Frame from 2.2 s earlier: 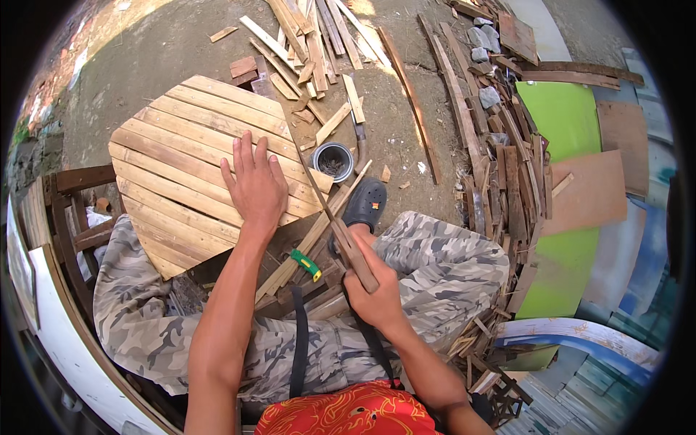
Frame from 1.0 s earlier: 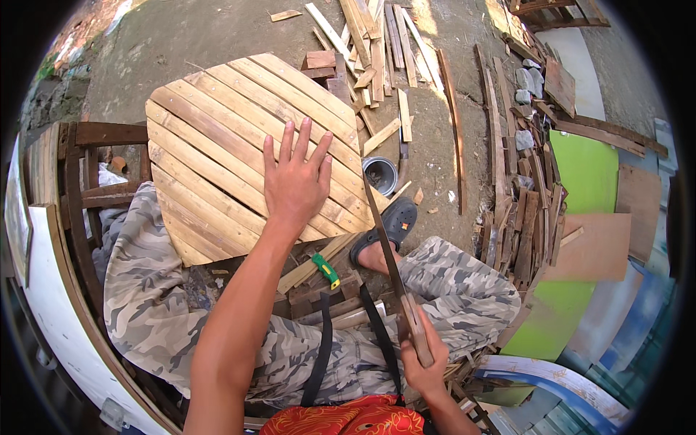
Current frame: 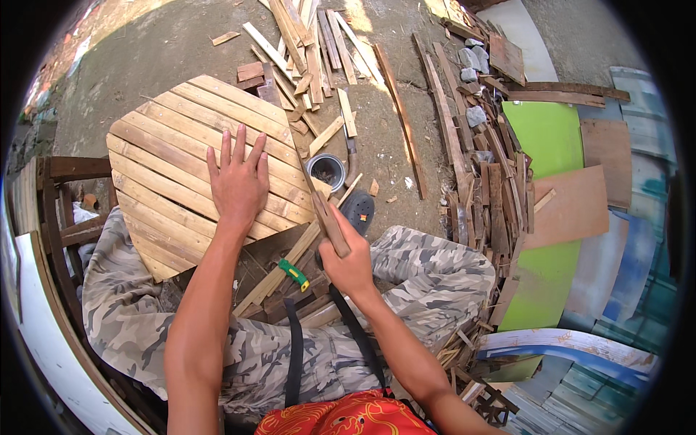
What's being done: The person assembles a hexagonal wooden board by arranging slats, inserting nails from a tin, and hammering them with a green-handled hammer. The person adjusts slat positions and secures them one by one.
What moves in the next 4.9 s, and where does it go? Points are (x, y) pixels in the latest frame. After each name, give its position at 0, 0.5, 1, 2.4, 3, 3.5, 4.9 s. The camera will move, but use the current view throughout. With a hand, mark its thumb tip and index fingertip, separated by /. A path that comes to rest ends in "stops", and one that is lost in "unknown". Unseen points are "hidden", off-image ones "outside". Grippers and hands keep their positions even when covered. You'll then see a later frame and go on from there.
wooden-handled hand saw: (315, 194) (299, 161) (305, 157) (341, 253) (344, 259) (337, 240) (328, 211)
right hand: (331, 248)/(337, 211) (312, 203)/(317, 172) (309, 191)/(310, 158) (365, 320)/(370, 283) (366, 327)/(371, 294) (358, 307)/(363, 273) (350, 262)/(348, 224)

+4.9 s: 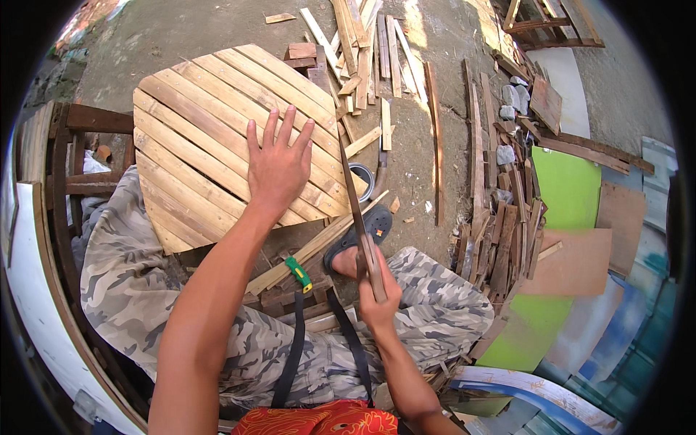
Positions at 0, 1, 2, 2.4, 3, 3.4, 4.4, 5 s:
wooden-handled hand saw: (359, 223) (368, 277) (369, 261) (351, 163) (352, 169) (365, 224) (380, 300) (381, 287)
right hand: (369, 278)/(376, 240) (382, 348)/(390, 316) (381, 331)/(389, 295) (356, 206)/(361, 173) (352, 199)/(359, 168) (378, 280)/(380, 240) (393, 372)/(404, 337) (393, 346)/(404, 308)

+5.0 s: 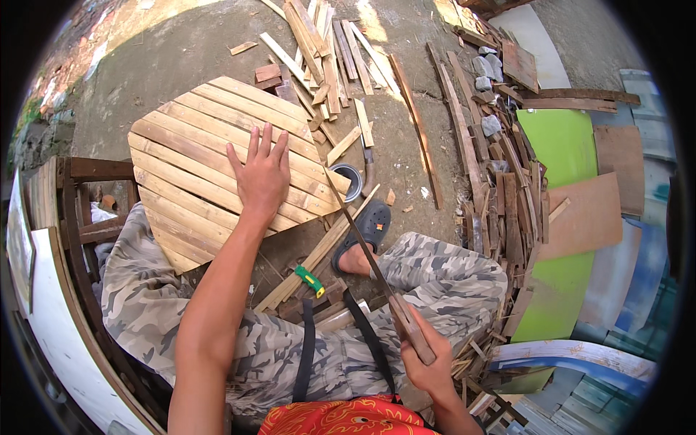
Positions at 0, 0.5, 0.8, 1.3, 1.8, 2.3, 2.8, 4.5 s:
wooden-handled hand saw: (376, 270) (380, 278) (327, 171) (336, 168) (356, 246) (369, 287) (372, 291) (370, 283)
right hand: (400, 327)/(402, 286) (412, 350)/(414, 313) (330, 198)/(329, 168) (339, 201)/(335, 179) (371, 292)/(373, 249) (392, 357)/(398, 319) (395, 365)/(403, 330) (386, 349)/(392, 314)

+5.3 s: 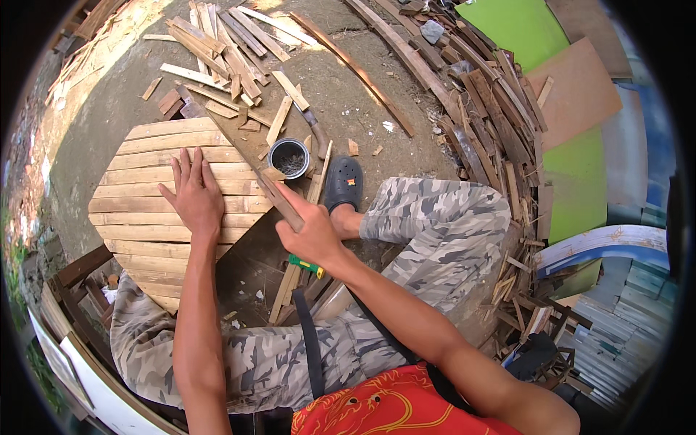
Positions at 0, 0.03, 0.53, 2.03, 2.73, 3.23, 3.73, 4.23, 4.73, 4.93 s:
wooden-handled hand saw: (258, 174) (251, 168) (255, 166) (336, 265) (267, 176) (281, 189) (326, 236) (344, 257) (354, 257) (278, 171)
right hand: (296, 233)/(288, 189) (274, 216)/(270, 174) (282, 212)/(277, 171) (393, 340)/(377, 286) (283, 208)/(278, 172) (309, 233)/(304, 194) (363, 279)/(351, 237) (392, 317)/(384, 278) (406, 330)/(397, 294) (313, 216)/(301, 180)

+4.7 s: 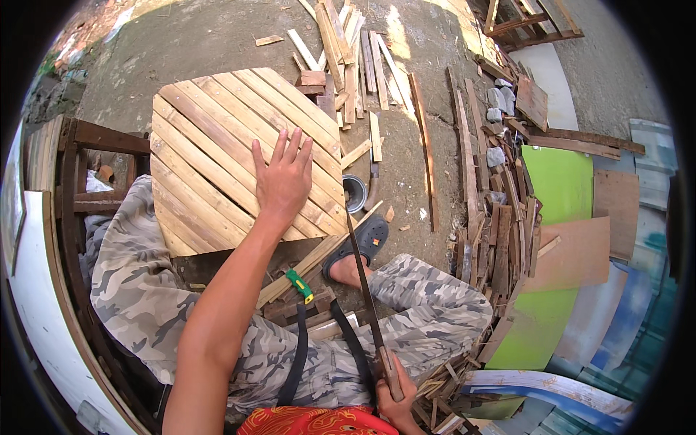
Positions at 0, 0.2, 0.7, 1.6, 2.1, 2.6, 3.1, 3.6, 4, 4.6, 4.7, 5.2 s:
wooden-handled hand saw: (370, 307) (352, 207) (356, 227) (370, 300) (373, 274) (361, 242) (357, 213) (358, 195) (363, 223) (358, 207) stops
left hand: (308, 159)/(308, 139) (310, 155)/(310, 136) (309, 156)/(308, 137) (308, 154)/(305, 135) (305, 141)/(303, 123) (301, 138)/(299, 121) (303, 138)/(302, 121) (305, 139)/(301, 121) (309, 144)/(306, 126) (308, 142)/(305, 123) (306, 139)/(303, 121) (300, 139)/(298, 119)
right hand: (383, 380)/(391, 349) (357, 258)/(365, 225) (368, 280)/(373, 248) (381, 373)/(393, 342) (386, 344)/(396, 313) (366, 299)/(377, 269) (366, 268)/(376, 238) (360, 231)/(365, 202) (373, 270)/(377, 234) (361, 250)/(372, 215) (353, 258)/(363, 227) (357, 259)/(364, 227)

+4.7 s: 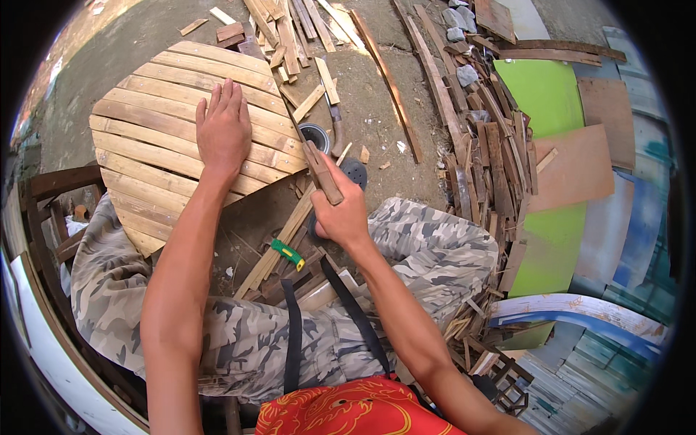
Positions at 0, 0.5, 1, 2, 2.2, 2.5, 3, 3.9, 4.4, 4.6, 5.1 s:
wooden-handled hand saw: (309, 150) (308, 152) (305, 137) (355, 219) (300, 107) (361, 275) (384, 186) (379, 192) (369, 191) (371, 190) (338, 222)
left hand: (242, 101)/(235, 85) (236, 103)/(231, 85) (231, 102)/(225, 86) (229, 103)/(223, 85) (227, 98)/(220, 83) (228, 100)/(220, 83) (278, 164)/(288, 137) (309, 92)/(276, 103) (274, 158)/(292, 129) (301, 180)/(297, 166) (274, 153)/(274, 162)
right hand: (326, 209)/(327, 173) (328, 209)/(328, 172) (315, 200)/(325, 155) (398, 327)/(399, 267) (312, 161)/(317, 130) (390, 333)/(387, 295) (385, 240)/(398, 201) (379, 238)/(390, 203) (370, 235)/(378, 203) (375, 231)/(384, 200) (353, 279)/(361, 244)

